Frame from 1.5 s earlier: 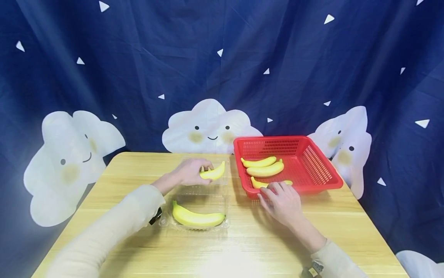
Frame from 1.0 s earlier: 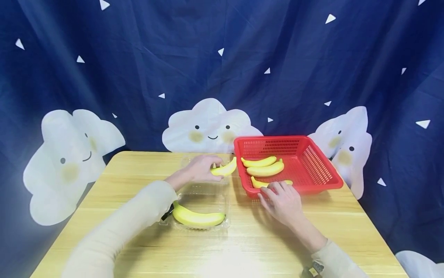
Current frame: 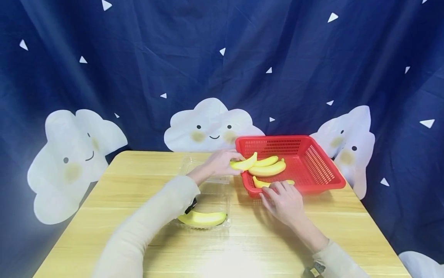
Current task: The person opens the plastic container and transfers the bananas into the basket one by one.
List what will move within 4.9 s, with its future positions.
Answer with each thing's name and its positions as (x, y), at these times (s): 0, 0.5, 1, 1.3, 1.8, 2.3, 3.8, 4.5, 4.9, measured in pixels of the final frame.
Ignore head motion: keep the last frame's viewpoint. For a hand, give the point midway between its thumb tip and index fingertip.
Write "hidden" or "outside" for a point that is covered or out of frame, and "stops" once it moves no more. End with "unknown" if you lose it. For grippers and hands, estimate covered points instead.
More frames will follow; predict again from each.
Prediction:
small yellow banana: (244, 164) (254, 162) (261, 161) (266, 161) (272, 163) (272, 164) (266, 178) stops
left hand: (243, 168) (252, 166) (260, 164) (264, 164) (271, 165) (272, 167) (261, 164) (243, 165) (232, 166)

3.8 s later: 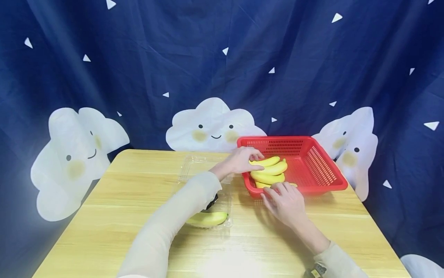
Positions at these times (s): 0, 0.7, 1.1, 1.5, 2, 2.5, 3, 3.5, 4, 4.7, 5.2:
clear plastic clamshell container: (218, 196) (218, 196) (218, 196) (218, 196) (218, 196) (218, 196) (218, 196) (218, 196) (218, 196) (218, 196) (207, 192)
left hand: (262, 164) (245, 165) (234, 166) (224, 173) (219, 179) (212, 195) (211, 210) (205, 218) (204, 221) (206, 220) (208, 218)

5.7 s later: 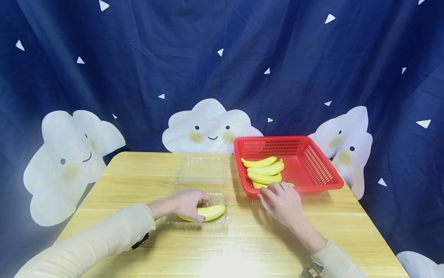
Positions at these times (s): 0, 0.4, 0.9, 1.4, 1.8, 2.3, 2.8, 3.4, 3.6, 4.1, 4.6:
large yellow banana with green tip: (201, 214) (202, 211) (203, 210) (203, 202) (204, 196) (203, 189) (206, 183) (211, 175) (215, 173) (230, 169) (239, 160)
clear plastic clamshell container: (201, 192) (201, 191) (201, 191) (200, 189) (200, 186) stops
left hand: (205, 217) (206, 213) (207, 212) (206, 204) (206, 198) (207, 191) (208, 184) (213, 174) (218, 173) (231, 169) (240, 159)

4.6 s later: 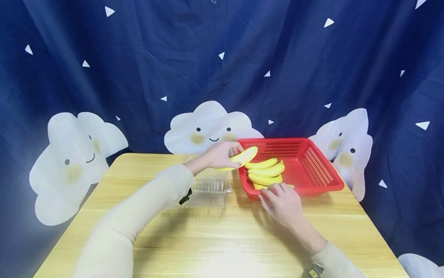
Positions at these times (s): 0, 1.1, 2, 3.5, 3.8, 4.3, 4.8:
large yellow banana with green tip: (239, 161) (263, 155) (269, 160) (269, 180) stops
left hand: (241, 160) (265, 153) (271, 158) (269, 163) (264, 163) (251, 164) (236, 167)

